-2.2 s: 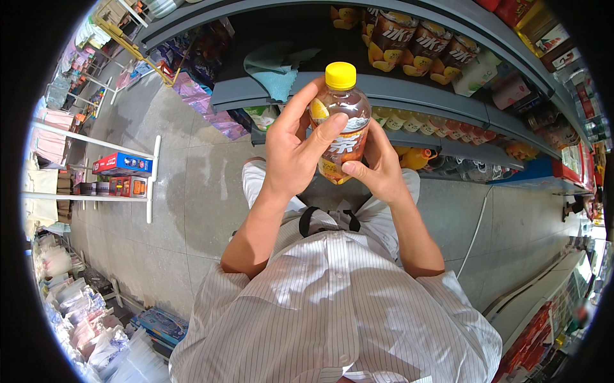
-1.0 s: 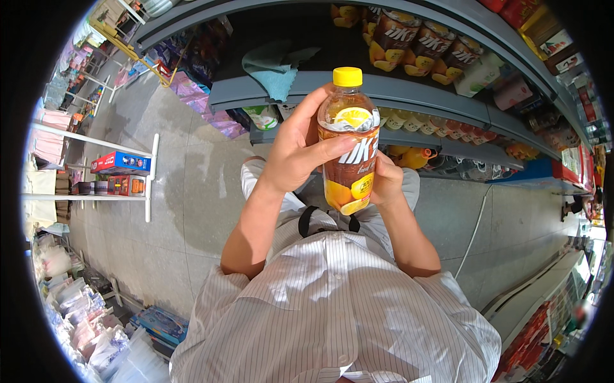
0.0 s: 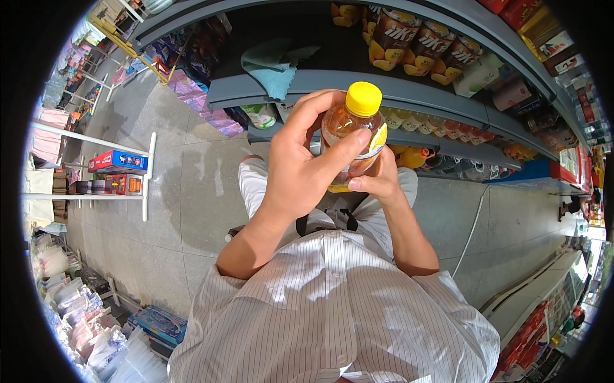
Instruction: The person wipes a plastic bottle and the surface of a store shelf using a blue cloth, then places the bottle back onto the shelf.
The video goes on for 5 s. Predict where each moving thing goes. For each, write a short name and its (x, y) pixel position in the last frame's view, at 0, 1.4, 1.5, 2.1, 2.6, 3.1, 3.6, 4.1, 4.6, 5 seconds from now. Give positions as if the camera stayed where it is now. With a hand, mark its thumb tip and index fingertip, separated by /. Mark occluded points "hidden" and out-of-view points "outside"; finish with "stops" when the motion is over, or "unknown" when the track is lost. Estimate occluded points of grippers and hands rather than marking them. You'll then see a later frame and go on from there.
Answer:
iced tea bottle with yellow cap: (351, 140) (380, 124) (393, 123) (421, 126) (440, 136) (427, 115) (359, 89) (334, 46) (340, 35) (345, 26)
left hand: (359, 137)/(347, 98) (392, 106)/(383, 69) (411, 108)/(398, 68) (448, 117)/(426, 68) (472, 135)/(448, 87) (465, 114)/(439, 70) (344, 64)/(340, 44) (334, 49)/(321, 28) (327, 55)/(317, 44) (337, 41)/(330, 32)
right hand: (351, 185)/(345, 126) (386, 164)/(359, 108) (395, 165)/(365, 104) (419, 169)/(380, 101) (435, 171)/(401, 102) (406, 167)/(397, 99) (361, 126)/(353, 79) (328, 66)/(335, 43) (331, 64)/(359, 41) (337, 70)/(346, 41)

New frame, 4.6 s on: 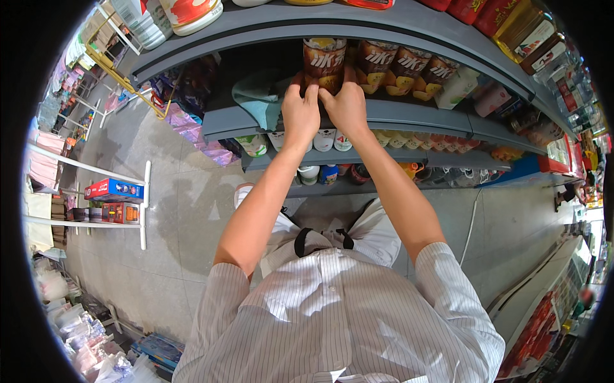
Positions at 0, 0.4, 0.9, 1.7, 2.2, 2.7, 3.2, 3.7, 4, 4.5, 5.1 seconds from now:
iced tea bottle with yellow cap: (324, 63) (329, 53) stops
light blue cloth: (257, 97) (257, 97) (257, 97) (260, 85) (303, 87) (295, 75) (253, 67) (245, 84) (264, 108) (281, 64) (291, 108)
left hand: (314, 84)/(304, 73) (322, 68)/(316, 60) (327, 60)/(319, 50) (295, 95)/(279, 77) (307, 133)/(289, 105) (311, 139)/(296, 113) (315, 140)/(299, 112) (296, 147)/(295, 130) (255, 151)/(246, 139) (252, 137)/(229, 124) (227, 142)/(210, 129)
right hand: (318, 92)/(343, 66) (324, 97)/(331, 67) (327, 86)/(335, 57) (329, 84)/(331, 65) (297, 113)/(297, 95) (277, 97)/(280, 77) (237, 70)/(235, 61) (227, 106)/(222, 95) (261, 139)/(250, 119) (259, 77)/(256, 64) (291, 137)/(277, 118)

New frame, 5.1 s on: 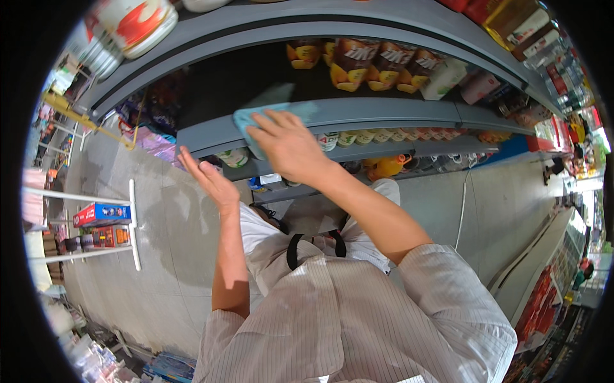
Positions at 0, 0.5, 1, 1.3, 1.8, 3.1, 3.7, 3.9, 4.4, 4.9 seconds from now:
light blue cloth: (267, 115) (439, 116) (455, 108) (465, 117) (452, 115) (441, 115) (241, 102) (245, 83) (263, 75) (211, 70)
left hand: (203, 162)/(184, 148) (244, 145)/(225, 131) (262, 142)/(247, 123) (261, 143)/(244, 125) (269, 144)/(249, 125) (278, 146)/(254, 126) (261, 123)/(253, 105) (257, 102)/(249, 91) (265, 93)/(268, 76) (224, 74)/(216, 61)
right hand: (270, 147)/(253, 128) (426, 126)/(429, 113) (442, 100)/(441, 93) (461, 118)/(460, 111) (447, 120)/(445, 111) (434, 126)/(436, 112) (266, 118)/(254, 88) (295, 140)/(287, 112) (323, 177)/(320, 161) (273, 111)/(277, 87)

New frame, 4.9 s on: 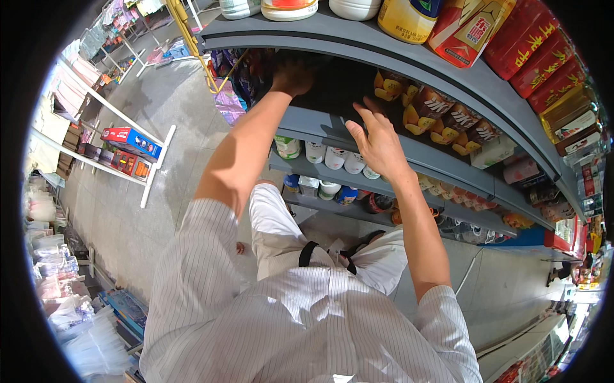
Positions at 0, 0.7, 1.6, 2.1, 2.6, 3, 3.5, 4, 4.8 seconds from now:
light blue cloth: (302, 63) (341, 130) (309, 93) (337, 106) (300, 63) (284, 92) (386, 145) (241, 75) (337, 134)
left hand: (312, 73)/(309, 58) (326, 105)/(342, 103) (309, 95)/(304, 87) (347, 133)/(351, 122) (317, 68)/(320, 58) (293, 111)/(292, 101) (382, 162)/(395, 150) (241, 83)/(234, 59) (323, 147)/(325, 135)
right hand: (350, 124)/(359, 105) (349, 104)/(350, 88) (400, 115)/(332, 104) (422, 130)/(368, 111) (350, 124)/(356, 112) (333, 150)/(348, 126) (390, 182)/(401, 167) (407, 197)/(415, 186) (345, 135)/(344, 124)

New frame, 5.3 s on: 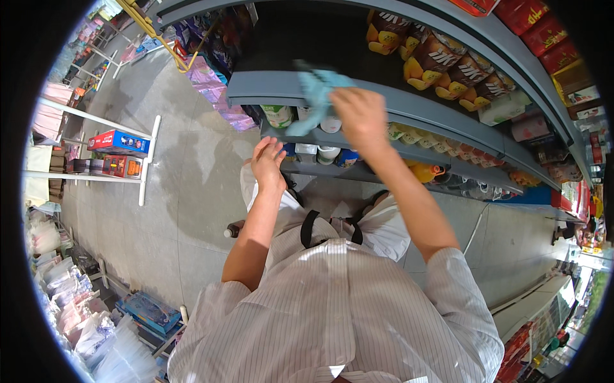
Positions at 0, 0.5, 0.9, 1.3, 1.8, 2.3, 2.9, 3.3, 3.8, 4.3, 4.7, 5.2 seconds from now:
light blue cloth: (319, 94) (427, 158) (363, 144) (280, 137) (357, 150) (352, 105) (358, 128) (321, 101) (333, 136) (324, 153) (345, 131) (341, 96)
left hand: (270, 144)/(269, 138) (310, 160)/(312, 156) (304, 171)/(306, 169) (269, 143)/(271, 142) (351, 161)/(350, 158) (330, 128)/(314, 112) (316, 98)/(346, 95) (317, 94)/(322, 80) (296, 99)/(305, 90) (269, 123)/(281, 116) (293, 116)/(307, 111) (331, 95)/(328, 59)
right hand: (340, 109)/(335, 96) (432, 160)/(438, 157) (358, 155)/(358, 145) (302, 166)/(299, 153) (352, 159)/(352, 153) (371, 105)/(379, 93) (366, 83)/(359, 73) (331, 105)/(357, 76) (379, 94)/(363, 104) (400, 138)/(380, 137) (397, 113)/(377, 108) (361, 94)/(366, 62)

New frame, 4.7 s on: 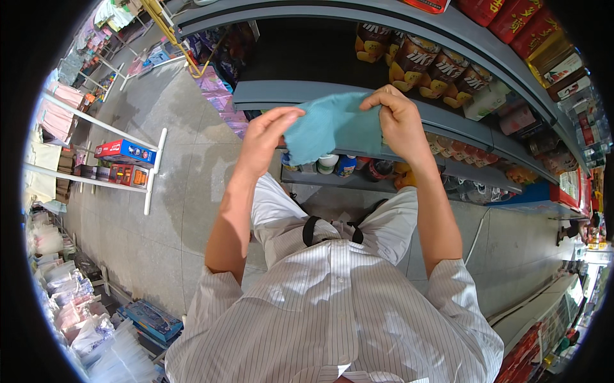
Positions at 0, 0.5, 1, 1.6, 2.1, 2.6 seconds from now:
light blue cloth: (336, 127) (331, 98) (331, 93) (330, 75) (330, 79) (335, 87)
left hand: (290, 115)/(303, 112) (323, 97)/(319, 66) (312, 106)/(322, 87) (307, 79)/(312, 67) (317, 79)/(310, 63) (325, 104)/(322, 81)
right hand: (381, 110)/(363, 106) (348, 95)/(352, 68) (348, 103)/(344, 94) (347, 78)/(348, 71) (339, 74)/(345, 58) (340, 107)/(343, 85)

